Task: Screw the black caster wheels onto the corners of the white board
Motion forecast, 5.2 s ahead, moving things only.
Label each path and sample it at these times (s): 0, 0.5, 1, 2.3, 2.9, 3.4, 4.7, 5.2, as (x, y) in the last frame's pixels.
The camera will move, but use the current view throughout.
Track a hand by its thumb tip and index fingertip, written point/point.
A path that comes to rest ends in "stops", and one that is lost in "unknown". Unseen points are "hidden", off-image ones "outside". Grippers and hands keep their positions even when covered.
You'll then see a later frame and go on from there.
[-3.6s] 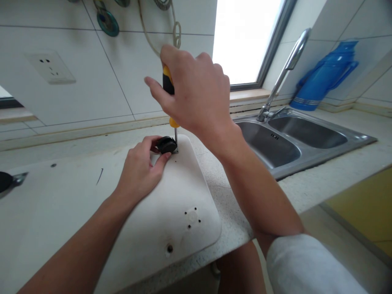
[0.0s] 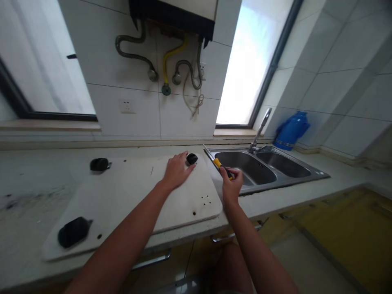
yellow and black screwdriver: (219, 165) (217, 165) (212, 167) (229, 164) (220, 126) (217, 126) (224, 129) (216, 131)
small metal screw: hidden hidden outside (204, 158) (196, 150) (197, 149) (195, 152) (202, 156)
left hand: (193, 164)/(188, 154) (48, 140)/(46, 142) outside (203, 159)/(205, 158) (195, 151)/(194, 148) (195, 151)/(196, 148) (198, 152)/(195, 146) (195, 165)/(195, 153)
right hand: (223, 167)/(228, 171) (221, 166)/(229, 170) (216, 167)/(224, 169) (235, 164)/(242, 168) (226, 109)/(231, 105) (224, 110)/(228, 105) (233, 112)/(238, 111) (216, 118)/(217, 115)

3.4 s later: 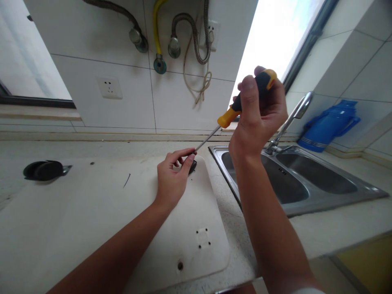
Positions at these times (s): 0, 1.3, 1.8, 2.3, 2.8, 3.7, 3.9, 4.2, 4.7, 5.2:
yellow and black screwdriver: (232, 114) (243, 120) (227, 123) (215, 127) (212, 129) (200, 145) (196, 146) (197, 146) (200, 144) (200, 151)
small metal screw: (195, 151) (192, 157) (202, 165) (198, 171) (196, 170) (189, 173) (186, 174) stops
left hand: (192, 155)/(194, 149) (196, 156)/(193, 146) (192, 174)/(194, 155) (188, 174)/(193, 158) (188, 171)/(190, 154) stops
right hand: (248, 80)/(256, 71) (270, 82)/(281, 82) (229, 98)/(232, 93) (211, 110)/(213, 102) (206, 115)/(209, 100) (205, 124)/(196, 111) (203, 127)/(194, 117) (208, 128)/(196, 113) (196, 123)/(198, 120) (190, 127)/(204, 133)

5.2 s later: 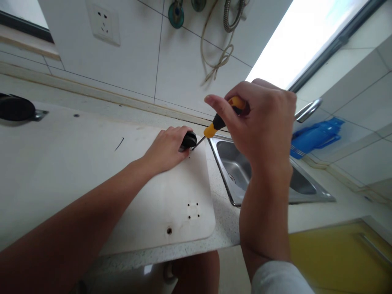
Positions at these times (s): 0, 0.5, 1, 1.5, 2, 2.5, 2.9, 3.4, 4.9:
yellow and black screwdriver: (214, 127) (214, 124) (217, 124) (220, 129) (219, 126) (218, 123) (216, 125) (213, 123) (233, 115)
right hand: (213, 94)/(224, 107) (229, 97)/(225, 104) (229, 96)/(232, 105) (223, 96)/(238, 115) (219, 98)/(233, 112) (219, 85)/(240, 114) (215, 84)/(234, 116) (213, 94)/(204, 89) (228, 95)/(243, 75)

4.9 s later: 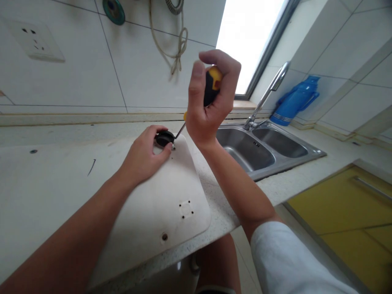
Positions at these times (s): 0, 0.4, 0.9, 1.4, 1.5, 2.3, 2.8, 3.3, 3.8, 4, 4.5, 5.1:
yellow and black screwdriver: (197, 104) (192, 109) (193, 108) (192, 106) (192, 107) (191, 105) (183, 104) (184, 105) (184, 106) (183, 105) (180, 103) (199, 94)
right hand: (183, 85)/(192, 59) (184, 79)/(186, 72) (194, 79)/(193, 70) (188, 79)/(183, 74) (184, 80)/(179, 76) (193, 80)/(188, 67) (192, 84)/(175, 62) (191, 81)/(182, 68) (183, 78)/(182, 70) (193, 78)/(181, 67) (187, 82)/(178, 65) (199, 68)/(208, 49)

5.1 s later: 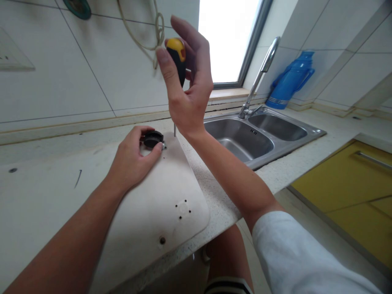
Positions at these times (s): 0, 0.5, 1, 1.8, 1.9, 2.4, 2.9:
yellow and black screwdriver: (175, 83) (168, 88) (166, 91) (165, 94) (164, 94) (164, 94) (166, 91)
left hand: (161, 144)/(154, 131) (163, 144)/(154, 133) (164, 145)/(156, 135) (163, 146)/(156, 134) (163, 146)/(156, 133) (163, 144)/(162, 132) (145, 148)/(131, 165)
right hand: (166, 51)/(173, 26) (155, 59)/(156, 40) (145, 71)/(147, 34) (148, 63)/(151, 48) (148, 64)/(151, 48) (145, 65)/(150, 50) (150, 63)/(154, 47)

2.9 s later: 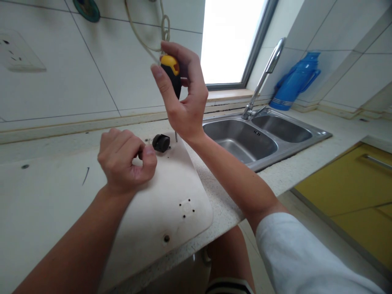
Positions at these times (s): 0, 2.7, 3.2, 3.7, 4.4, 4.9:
yellow and black screwdriver: (173, 92) hidden hidden hidden (155, 109) (147, 95)
small metal screw: hidden outside outside (132, 131) (137, 136) (154, 143)
left hand: (151, 148)/(137, 164) outside unknown

